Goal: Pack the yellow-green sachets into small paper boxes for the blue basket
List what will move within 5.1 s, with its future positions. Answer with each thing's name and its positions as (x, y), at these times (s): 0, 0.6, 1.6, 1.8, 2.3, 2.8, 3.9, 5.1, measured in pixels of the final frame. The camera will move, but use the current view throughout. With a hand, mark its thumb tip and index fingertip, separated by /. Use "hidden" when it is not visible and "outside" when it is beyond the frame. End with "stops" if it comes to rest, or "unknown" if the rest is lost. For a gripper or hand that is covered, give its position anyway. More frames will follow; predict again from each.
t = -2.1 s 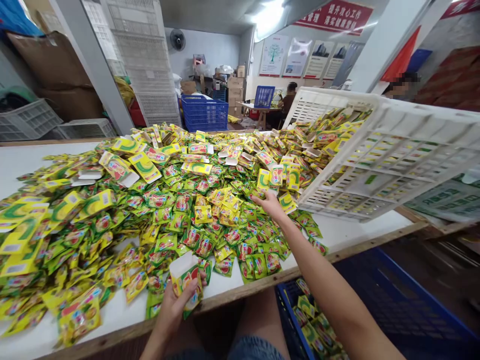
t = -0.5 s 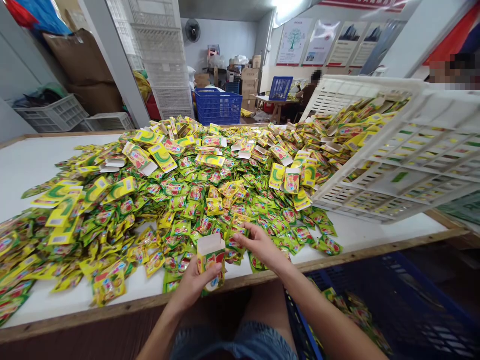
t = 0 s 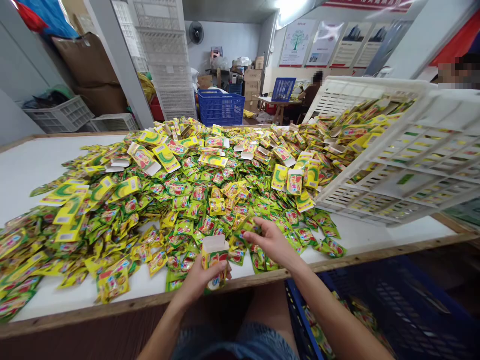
small yellow paper box: (216, 262) (221, 265) (222, 265) (223, 261) (218, 267) (221, 273) hidden hidden
small yellow paper box: (167, 158) (167, 158) (167, 158) (167, 158) (167, 158) (167, 158) (167, 158) (187, 271)
bunch of yellow-green sachets: (248, 229) (227, 246) hidden hidden hidden hidden hidden hidden
left hand: (228, 263)/(227, 259) (240, 268)/(233, 265) (233, 269)/(230, 252) (227, 266)/(217, 248) (213, 265)/(211, 254) (216, 267)/(220, 261) (174, 201)/(174, 195) (197, 262)/(199, 249)
right hand: (240, 237)/(239, 233) (227, 249)/(230, 250) (231, 263)/(230, 253) (234, 264)/(234, 252) (228, 261)/(225, 248) (226, 267)/(223, 261) unknown

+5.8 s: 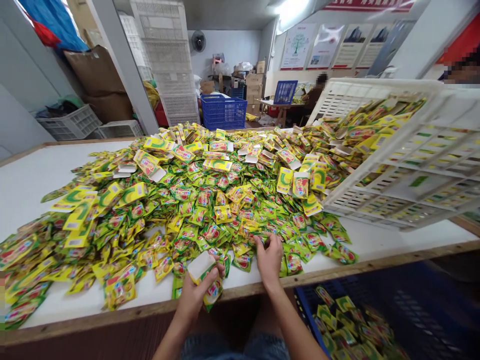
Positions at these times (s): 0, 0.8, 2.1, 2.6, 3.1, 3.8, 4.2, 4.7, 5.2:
small yellow paper box: (206, 279) (216, 280) (226, 273) (225, 273) (220, 273) (219, 275) (221, 276) stops
bunch of yellow-green sachets: (262, 240) (249, 248) (232, 258) (227, 257) hidden hidden hidden hidden hidden
left hand: (216, 268)/(216, 258) (226, 269)/(231, 255) (243, 272)/(240, 262) (237, 275)/(237, 265) (229, 275)/(226, 261) (218, 276)/(221, 276) (215, 282)/(218, 275) (216, 281)/(219, 279) (215, 284)/(219, 275)
right hand: (258, 235)/(262, 235) (261, 245)/(264, 242) (237, 261)/(227, 259) (230, 262)/(225, 262) (223, 272)/(218, 263) (231, 276)/(223, 274) (231, 279)/(225, 273) (230, 281)/(225, 276) (233, 281)/(226, 272)

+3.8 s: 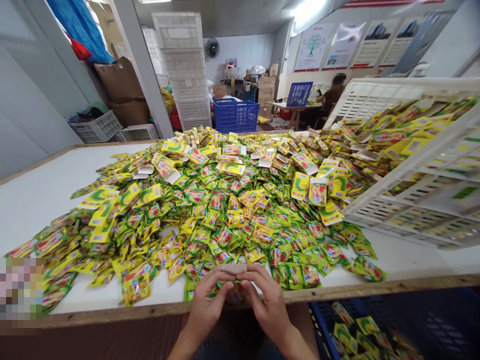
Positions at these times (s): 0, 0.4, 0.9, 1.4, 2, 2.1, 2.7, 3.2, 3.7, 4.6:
small yellow paper box: (233, 281) (234, 282) (234, 288) (235, 286) (289, 289) hidden hidden hidden hidden hidden
small yellow paper box: (129, 195) (129, 195) (129, 195) (129, 195) (129, 195) (129, 195) (129, 195) (245, 276) (209, 271) (212, 275)
bunch of yellow-green sachets: hidden hidden hidden hidden hidden hidden hidden hidden (263, 235) (226, 233)
left hand: (231, 282)/(235, 283) (228, 288)/(232, 282) (230, 287)/(233, 286) (228, 290)/(232, 282) (234, 282)/(233, 260) (211, 254)/(212, 240) (174, 195)/(164, 173) (230, 294)/(231, 259) (219, 278)/(218, 265) (220, 274)/(218, 264)
right hand: (245, 283)/(237, 280) (245, 287)/(240, 280) (244, 288)/(239, 284) (247, 289)/(240, 279) (284, 298)/(276, 281) unknown

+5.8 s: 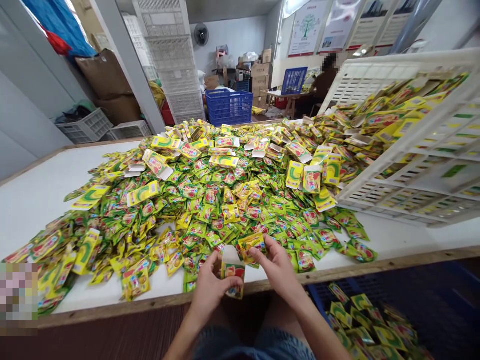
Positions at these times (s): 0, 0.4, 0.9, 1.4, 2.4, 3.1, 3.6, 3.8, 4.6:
bunch of yellow-green sachets: (252, 245) (247, 246) (245, 247) (241, 251) hidden hidden hidden hidden hidden
left hand: (244, 276)/(233, 259) (249, 276)/(244, 266) (252, 276)/(245, 273) (251, 276)/(248, 266) (246, 274)/(243, 256) (230, 272)/(233, 267) (227, 269)/(230, 261) (229, 273)/(235, 267) (229, 267)/(234, 264)
right hand: (251, 246)/(249, 237) (247, 248)/(245, 241) (250, 250)/(243, 248) (253, 251)/(242, 250) (241, 273)/(237, 268) (244, 268)/(236, 265) (244, 270)/(235, 263) (241, 277)/(236, 266) (244, 269)/(237, 266)

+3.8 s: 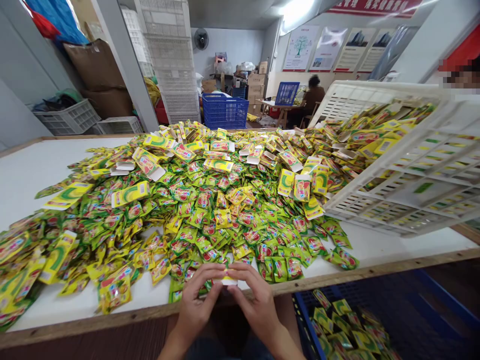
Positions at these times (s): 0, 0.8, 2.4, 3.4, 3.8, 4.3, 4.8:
small yellow paper box: (313, 208) (313, 208) (313, 208) (205, 277) (208, 279) (212, 276) (211, 272)
bunch of yellow-green sachets: hidden hidden hidden hidden (251, 219) (223, 217) (222, 222)
left hand: (220, 283)/(226, 276) (220, 276)/(224, 272) (214, 276)/(216, 270) (213, 279)/(208, 264) (214, 279)/(210, 263) (216, 278)/(215, 262) (217, 276)/(214, 260)
right hand: (231, 287)/(227, 275) (235, 278)/(228, 275) unknown

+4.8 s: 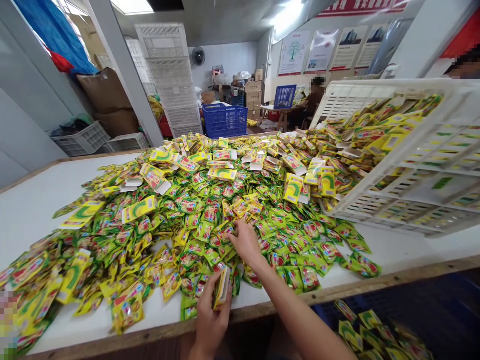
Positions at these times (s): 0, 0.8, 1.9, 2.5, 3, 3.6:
small yellow paper box: (222, 286) (217, 275) (241, 293) (242, 290) (243, 281) (249, 290)
bunch of yellow-green sachets: (230, 232) (237, 249) (245, 270) (248, 273) hidden hidden
left hand: (228, 290)/(224, 273) (227, 281)/(222, 264) (263, 312)/(256, 312) (260, 303)/(252, 295) (257, 294)/(250, 271) (242, 294)/(237, 277)
right hand: (229, 234)/(231, 226) (235, 259)/(233, 249) (255, 278)/(251, 282) (246, 274)/(246, 269) (249, 291)/(245, 290) (263, 290)/(262, 280)

